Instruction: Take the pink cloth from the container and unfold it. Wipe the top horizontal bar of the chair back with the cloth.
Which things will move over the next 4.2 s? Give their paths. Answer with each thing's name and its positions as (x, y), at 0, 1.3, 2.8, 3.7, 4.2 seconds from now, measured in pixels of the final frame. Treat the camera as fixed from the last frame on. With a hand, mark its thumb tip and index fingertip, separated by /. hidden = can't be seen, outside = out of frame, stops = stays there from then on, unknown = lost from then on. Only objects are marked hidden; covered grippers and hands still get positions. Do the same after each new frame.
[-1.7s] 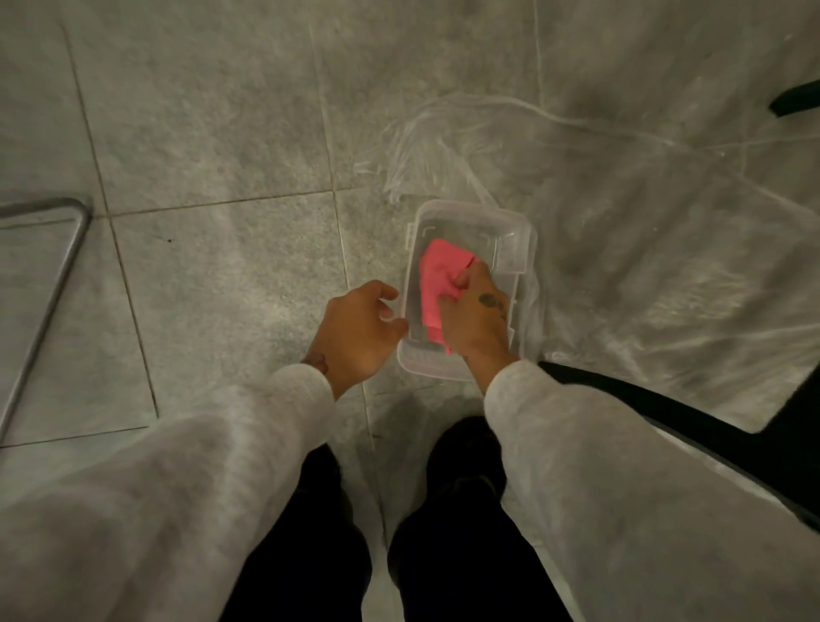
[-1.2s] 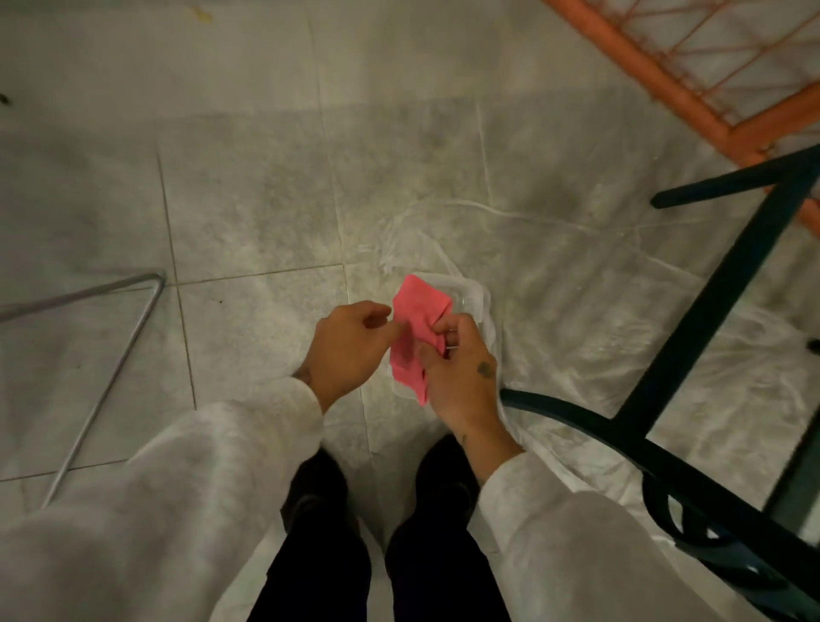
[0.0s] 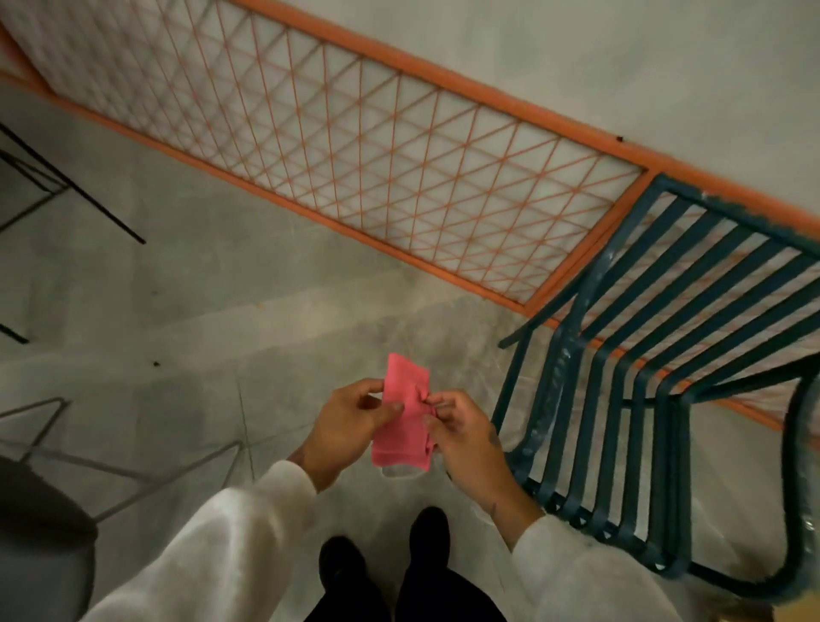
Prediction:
pink cloth: (405, 413) outside outside outside outside
left hand: (401, 404)/(403, 390) outside outside outside outside
right hand: (428, 416)/(426, 407) outside outside outside outside

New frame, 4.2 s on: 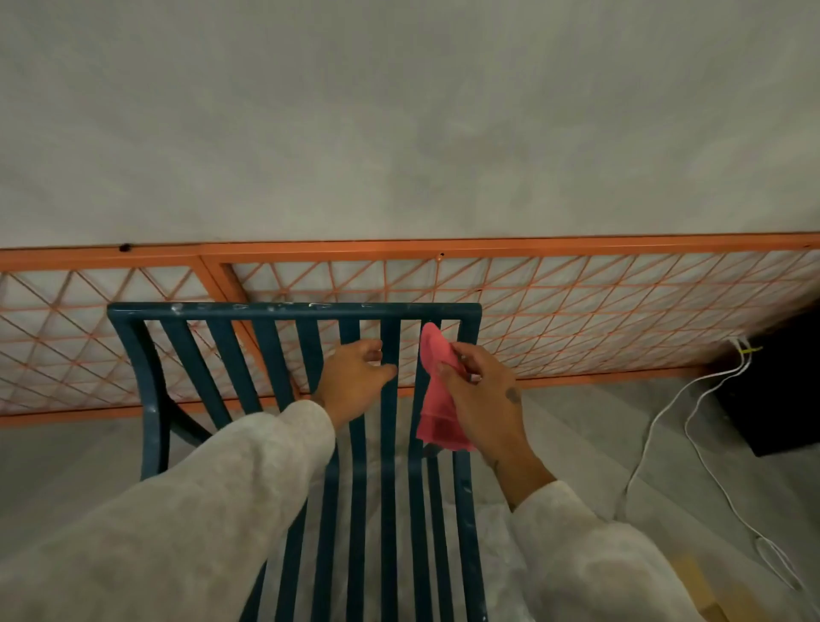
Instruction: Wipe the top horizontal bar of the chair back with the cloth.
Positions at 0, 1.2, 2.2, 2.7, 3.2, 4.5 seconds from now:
pink cloth: (442, 391) (468, 305) (459, 308) (463, 304) (450, 305) (452, 300)
left hand: (395, 366)/(380, 341) (401, 350)/(391, 322) (395, 349)/(392, 322) (392, 308)/(398, 283) (393, 307)/(398, 301) (394, 306)/(397, 299)
right hand: (444, 358)/(452, 337) (470, 307)/(474, 278) (469, 328)/(460, 302) (474, 323)/(463, 292) (451, 307)/(449, 291) (466, 310)/(454, 286)

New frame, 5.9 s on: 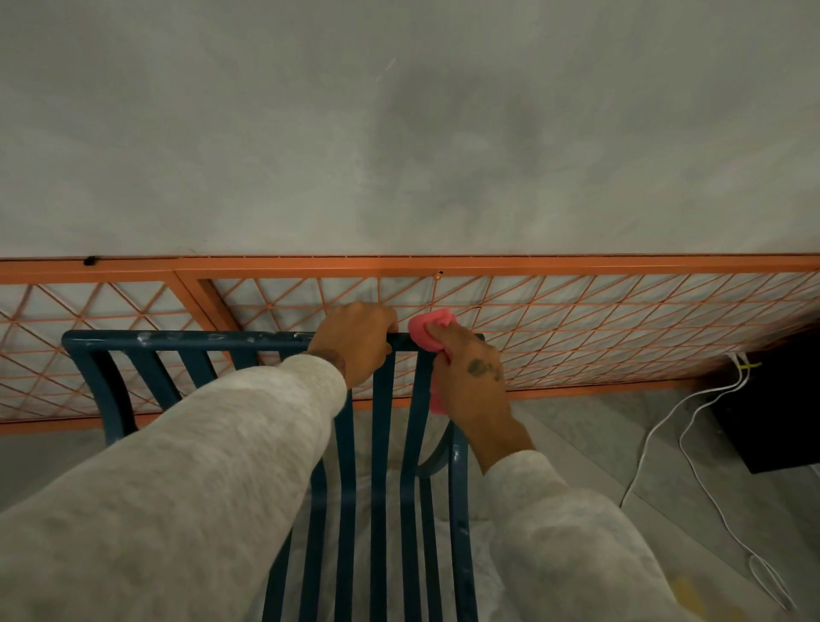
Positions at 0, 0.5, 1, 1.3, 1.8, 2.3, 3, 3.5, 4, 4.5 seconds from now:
pink cloth: (433, 336) (415, 340) (419, 334) (427, 339) (427, 338) (431, 339) (415, 339) (422, 333) stops
right hand: (448, 350)/(433, 324) (427, 347)/(408, 322) (435, 367)/(407, 339) (451, 373)/(423, 347) (448, 370)/(419, 347) (451, 372)/(424, 353) (427, 351)/(401, 318) (444, 370)/(415, 320) (444, 355)/(420, 321) (441, 364)/(421, 330)

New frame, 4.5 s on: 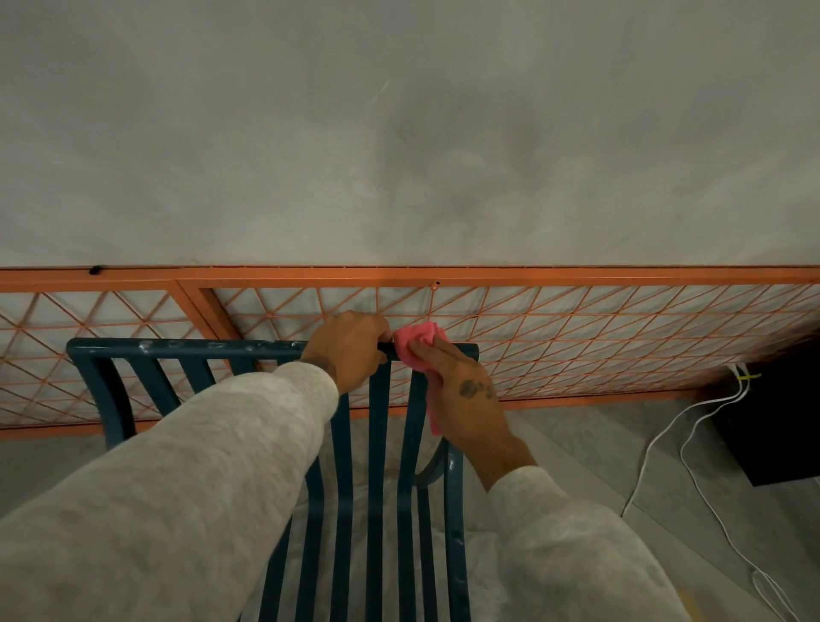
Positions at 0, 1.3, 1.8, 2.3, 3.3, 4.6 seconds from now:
pink cloth: (419, 348) (426, 354) (423, 359) (365, 375) (375, 351) (346, 351)
left hand: (384, 352)/(389, 340) (359, 355)/(360, 309) (282, 366)/(282, 346) (289, 360)/(280, 345) stops
right hand: (435, 374)/(415, 340) (444, 362)/(426, 337) (433, 358)/(419, 334) (369, 335)/(362, 310) (389, 357)/(382, 331) (357, 371)/(345, 338)

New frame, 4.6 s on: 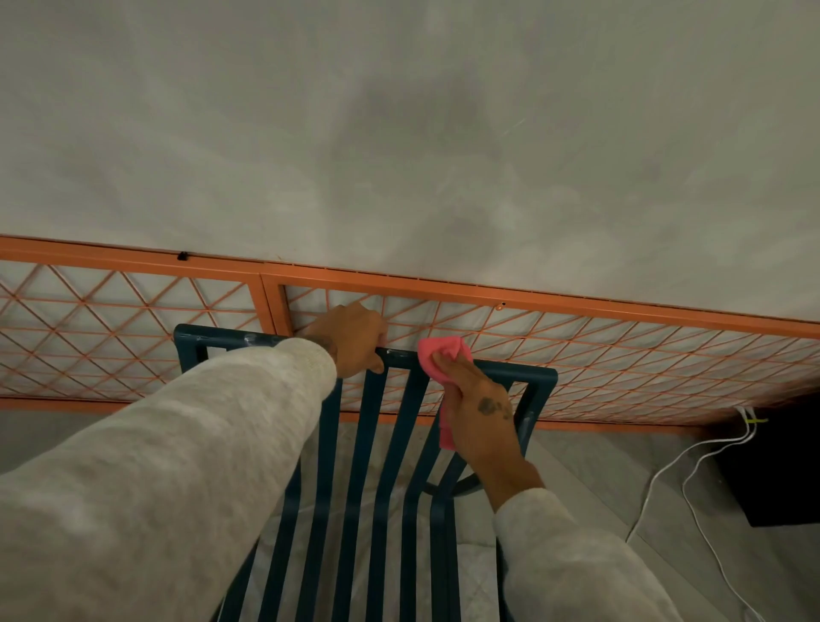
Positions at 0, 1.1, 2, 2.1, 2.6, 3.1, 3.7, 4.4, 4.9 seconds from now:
pink cloth: (443, 364) (451, 368) (425, 363) (422, 362) (443, 383) (432, 388) (439, 384) (469, 364) (447, 360)
right hand: (454, 385)/(443, 352) (465, 385)/(452, 356) (445, 401)/(413, 370) (440, 394)/(411, 366) (449, 370)/(431, 336) (435, 370)/(413, 352) (441, 376)/(423, 335) (486, 394)/(476, 339) (462, 405)/(453, 342)

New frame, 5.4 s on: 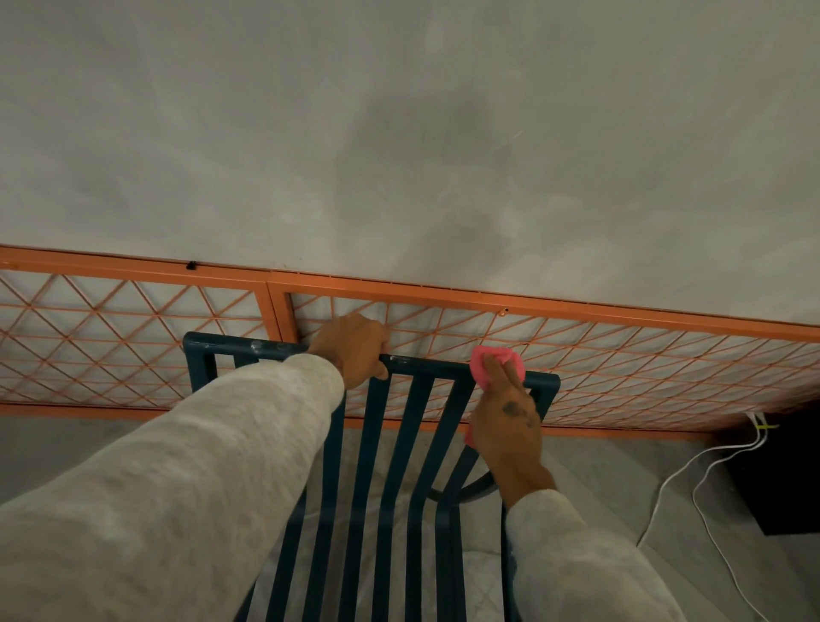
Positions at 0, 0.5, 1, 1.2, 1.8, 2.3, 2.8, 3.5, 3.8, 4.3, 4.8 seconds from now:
pink cloth: (493, 371) (443, 398) (393, 390) (384, 373) (396, 364) (390, 367) (393, 367) (405, 367) (367, 361) (344, 358) (361, 361)
left hand: (390, 372)/(378, 357) (359, 366)/(364, 334) (323, 362)/(314, 350) stops
right hand: (487, 399)/(489, 351) (454, 370)/(457, 341) (407, 354)/(406, 329) (395, 364)/(386, 334) (410, 395)/(381, 356) (403, 398)/(388, 359) (416, 424)/(380, 382) (421, 410)/(388, 377) (396, 401)/(351, 368) (370, 386)/(326, 362) (378, 400)/(340, 366)

